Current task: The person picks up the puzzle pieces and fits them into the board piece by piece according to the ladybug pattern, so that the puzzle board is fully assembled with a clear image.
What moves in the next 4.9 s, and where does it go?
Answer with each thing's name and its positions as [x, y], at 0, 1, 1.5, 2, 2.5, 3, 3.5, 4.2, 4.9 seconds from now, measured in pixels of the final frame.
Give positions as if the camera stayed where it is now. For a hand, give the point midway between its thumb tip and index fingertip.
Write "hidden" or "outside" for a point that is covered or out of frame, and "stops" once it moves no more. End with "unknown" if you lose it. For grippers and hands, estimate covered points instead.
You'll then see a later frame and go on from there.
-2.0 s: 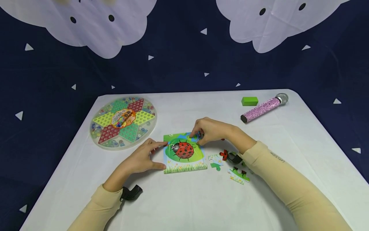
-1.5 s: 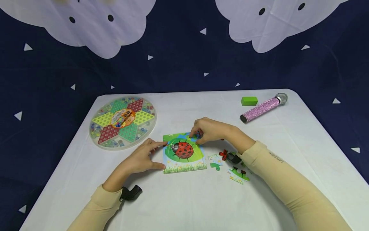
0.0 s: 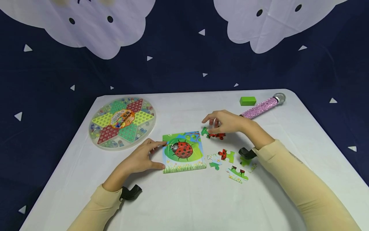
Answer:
green puzzle piece with ladybug head: [205, 132] [206, 132] [206, 132] [206, 131] [206, 131] [202, 130] [196, 134] [184, 140] [176, 146]
right hand: [206, 128] [206, 135] [206, 133] [208, 133] [208, 133] [205, 132] [198, 135] [188, 141] [180, 147]

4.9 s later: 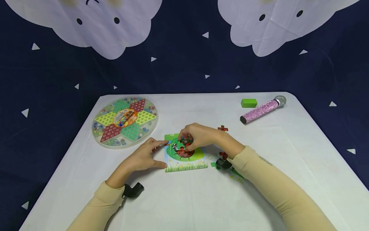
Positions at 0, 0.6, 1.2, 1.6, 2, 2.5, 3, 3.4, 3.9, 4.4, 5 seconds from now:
green puzzle piece with ladybug head: [178, 146] [173, 149] stops
right hand: [182, 147] [177, 151] [174, 154] [173, 154] [174, 154] [174, 154] [174, 154] [173, 153] [173, 153] [175, 150] [204, 136]

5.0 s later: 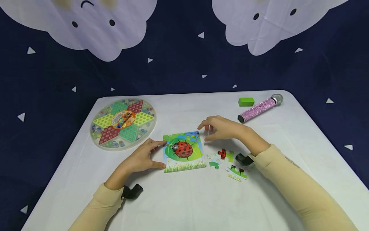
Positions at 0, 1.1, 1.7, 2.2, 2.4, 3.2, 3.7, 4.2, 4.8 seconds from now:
red black-spotted puzzle piece: hidden [221, 131] [220, 131] [220, 132] [219, 131] [210, 135] [199, 138] [190, 145] [184, 150]
right hand: [202, 136] [223, 132] [223, 132] [222, 132] [222, 132] [213, 135] [202, 139] [193, 145] [186, 150]

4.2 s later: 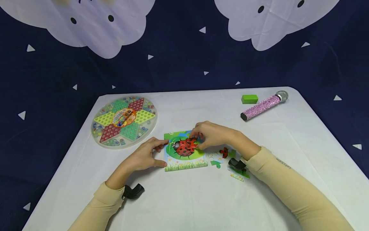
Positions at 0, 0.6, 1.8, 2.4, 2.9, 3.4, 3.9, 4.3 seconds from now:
red black-spotted puzzle piece: [191, 144] [185, 149] [188, 145] [191, 144] [187, 146] [193, 149] stops
right hand: [194, 144] [187, 149] [191, 145] [192, 145] [188, 148] [192, 153] [194, 151] [195, 154]

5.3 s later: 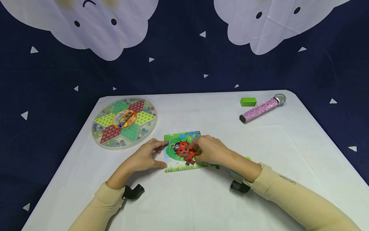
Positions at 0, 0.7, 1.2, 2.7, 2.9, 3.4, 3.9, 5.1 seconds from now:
red black-spotted puzzle piece: [191, 157] [188, 156] [188, 156] [184, 150] stops
right hand: [193, 155] [188, 159] [189, 159] [184, 152] [184, 152] [189, 144] [206, 138] [228, 156]

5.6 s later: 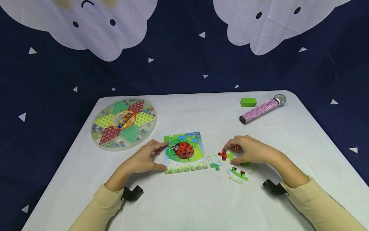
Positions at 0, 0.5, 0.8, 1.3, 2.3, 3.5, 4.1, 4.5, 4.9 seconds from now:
red and light green puzzle piece: [227, 155] [227, 155] [225, 152] [216, 148] [200, 148] [198, 149] stops
right hand: [228, 158] [228, 158] [227, 154] [219, 150] [202, 149] [196, 151] stops

